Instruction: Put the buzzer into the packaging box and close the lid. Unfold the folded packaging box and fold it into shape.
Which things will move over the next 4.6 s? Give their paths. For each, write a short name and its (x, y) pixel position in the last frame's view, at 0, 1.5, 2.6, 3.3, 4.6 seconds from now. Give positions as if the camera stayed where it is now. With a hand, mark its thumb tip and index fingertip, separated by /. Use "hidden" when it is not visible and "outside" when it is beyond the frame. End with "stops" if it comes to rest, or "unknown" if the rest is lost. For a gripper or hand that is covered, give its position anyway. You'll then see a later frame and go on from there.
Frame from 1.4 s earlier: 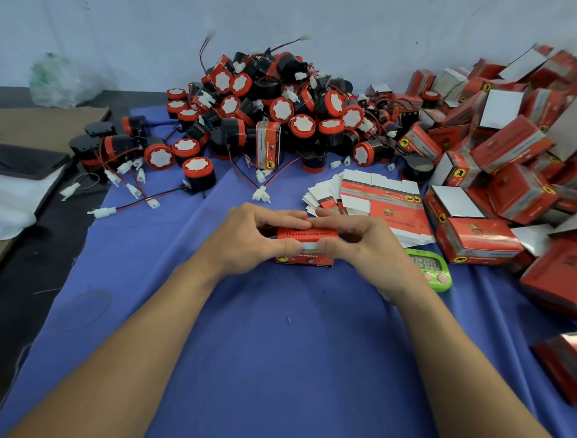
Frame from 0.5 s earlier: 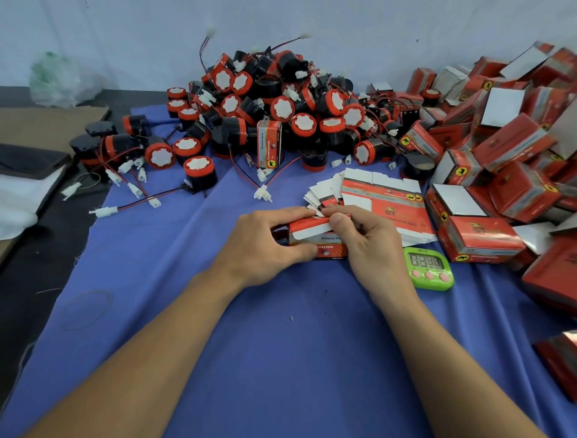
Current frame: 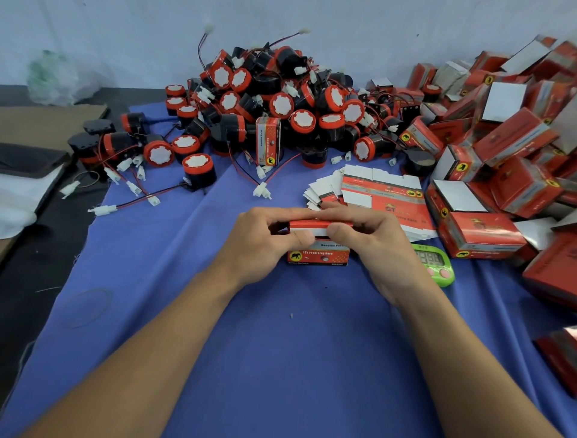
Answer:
red packaging box: (386, 199) (386, 199) (386, 199) (375, 192) (338, 195)
left hand: (311, 232)/(320, 211) (325, 235)/(320, 226) (337, 231)/(333, 217) (330, 215)/(318, 195) (311, 187)/(316, 172)
right hand: (327, 229)/(317, 214) (340, 250)/(327, 221) (316, 275)/(322, 240) (359, 231)/(376, 188) (392, 182)/(392, 171)

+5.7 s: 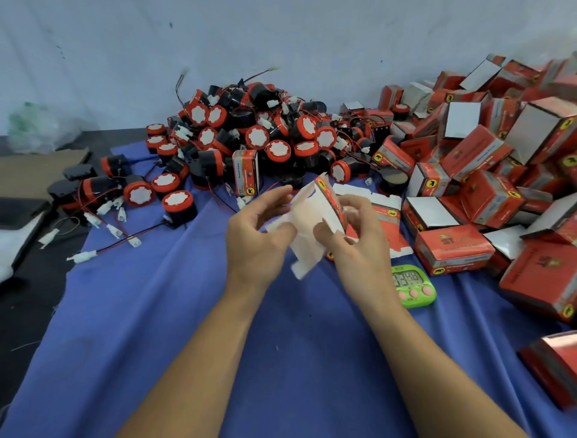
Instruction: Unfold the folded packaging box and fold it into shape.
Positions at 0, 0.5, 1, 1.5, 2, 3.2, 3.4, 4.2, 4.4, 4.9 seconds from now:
red packaging box: (314, 221) (327, 233) (319, 239) (323, 243) (315, 243) (312, 225) (309, 226) (319, 236) (317, 243) (315, 240)
left hand: (291, 231)/(292, 188) (336, 266)/(334, 196) (314, 221)/(307, 200) (300, 213)/(308, 205) (286, 221)/(303, 208) (316, 229)/(306, 202) (309, 230)/(305, 205) (304, 227)/(312, 204) (300, 235)/(315, 226) (299, 227)/(314, 219)
right hand: (320, 229)/(329, 205) (331, 218)/(321, 234) (324, 238)/(306, 211) (335, 244)/(318, 209) (334, 248)/(311, 220) (324, 235)/(327, 208) (338, 231)/(325, 204) (331, 220)/(316, 211) (326, 235)/(315, 223) (326, 230)/(314, 217)

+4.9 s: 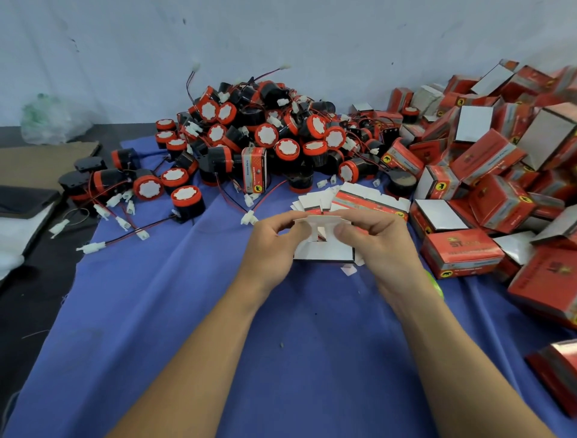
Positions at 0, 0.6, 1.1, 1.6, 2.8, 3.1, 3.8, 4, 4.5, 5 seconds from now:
red packaging box: (324, 239) (330, 241) (333, 238) (308, 228) (323, 227) (330, 227) (301, 242) (310, 234) (325, 236) (324, 237)
left hand: (308, 225)/(322, 219) (315, 240)/(326, 231) (314, 218)/(309, 195) (271, 203)/(278, 186) (307, 228)/(315, 204) (314, 219)/(314, 203) (269, 201)/(301, 214) (288, 216)/(306, 223) (300, 214)/(322, 209) (312, 225)/(328, 210)
right hand: (335, 229)/(323, 216) (343, 234)/(330, 225) (341, 211)/(328, 208) (323, 224)/(320, 220) (319, 233)/(328, 235) (323, 225)/(326, 214) (303, 257)/(301, 249) (314, 248)/(318, 237) (324, 248)/(316, 217) (320, 242)/(313, 220)

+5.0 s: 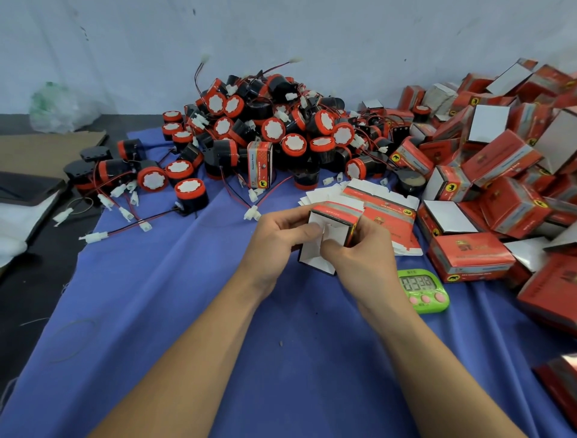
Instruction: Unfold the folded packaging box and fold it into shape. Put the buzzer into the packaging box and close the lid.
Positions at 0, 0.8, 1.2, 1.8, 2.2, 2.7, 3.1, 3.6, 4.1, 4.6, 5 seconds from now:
red packaging box: (328, 235) (331, 221) (306, 222) (281, 220) (283, 220) (303, 222) (311, 225) (305, 227) (301, 229) stops
red and black wired buzzer: (322, 147) (322, 147) (322, 147) (322, 147) (323, 153) (302, 221) (313, 228) (292, 229) stops
left hand: (316, 223)/(333, 208) (294, 201)/(307, 194) (292, 258)/(305, 210) (263, 239)/(273, 206) (265, 240)/(275, 209) (287, 250)/(292, 217) (297, 262)/(294, 220) (304, 241)/(303, 218) (303, 225)/(294, 213) (304, 227)/(297, 214) (305, 230)/(298, 214)
right hand: (324, 240)/(317, 217) (316, 244)/(317, 207) (301, 254)/(300, 247) (295, 194)/(298, 161) (326, 137)/(332, 140) (319, 193)/(317, 204) (337, 206)/(335, 210) (313, 226)/(308, 230) (355, 199)/(345, 215) (326, 226)/(311, 227) (319, 241)/(317, 244)

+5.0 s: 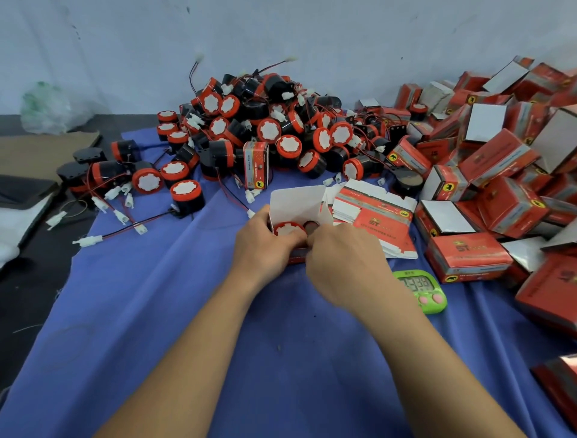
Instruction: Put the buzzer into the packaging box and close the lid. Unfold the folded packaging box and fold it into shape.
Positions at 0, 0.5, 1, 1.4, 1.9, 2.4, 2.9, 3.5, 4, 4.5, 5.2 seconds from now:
red packaging box: (297, 230) (298, 233) (304, 241) (305, 255) (308, 263) (307, 264) (304, 265) (311, 270) (319, 269) outside outside
red packaging box: (377, 215) (377, 215) (377, 215) (377, 215) (377, 215) (377, 215) (377, 215) (377, 215) (377, 215) (377, 215) (291, 216)
left hand: (302, 232)/(295, 216) (300, 231)/(296, 215) (274, 228)/(298, 212) (284, 238)/(303, 229) (296, 272)/(300, 238) (293, 249)/(299, 238) (295, 236)/(298, 237) (298, 247)/(302, 228) (285, 225)/(302, 216) (295, 226)/(302, 222) (277, 217)/(266, 194)
right hand: (317, 243)/(315, 246) (345, 205)/(339, 186) (314, 234)/(306, 216) (323, 240)/(307, 228) (321, 273)/(309, 247) (322, 257)/(311, 240) (322, 252)/(306, 239) (332, 288)/(313, 247) (309, 291)/(323, 243) (394, 178)/(426, 148) (311, 217)/(290, 209)

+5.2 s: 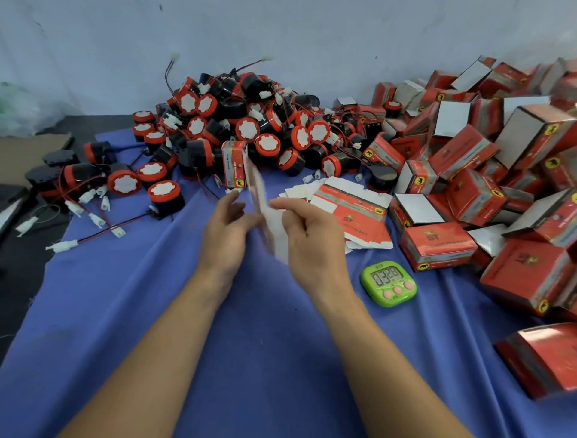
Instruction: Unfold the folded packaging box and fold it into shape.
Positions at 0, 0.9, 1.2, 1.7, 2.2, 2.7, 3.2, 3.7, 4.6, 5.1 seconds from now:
red packaging box: (268, 212) (271, 219) (284, 214) (286, 209) (301, 217) (290, 221) (273, 230) (285, 227) (292, 236) (286, 247)
left hand: (257, 215)/(246, 193) (245, 218)/(262, 216) (247, 218)/(265, 217) (247, 221)/(236, 243) (289, 240)/(287, 195) (281, 214)/(269, 185) (268, 220)/(250, 195) (288, 231)/(274, 196) (282, 232)/(285, 204) (269, 234)/(285, 231)
right hand: (289, 213)/(268, 206) (252, 250)/(251, 220) (259, 251)/(260, 222) (298, 219)/(307, 206) (328, 209)/(324, 197) (319, 213)/(302, 207) (290, 218)/(281, 215) (297, 221)/(296, 224) (301, 223)/(287, 212) (294, 232)/(292, 229)

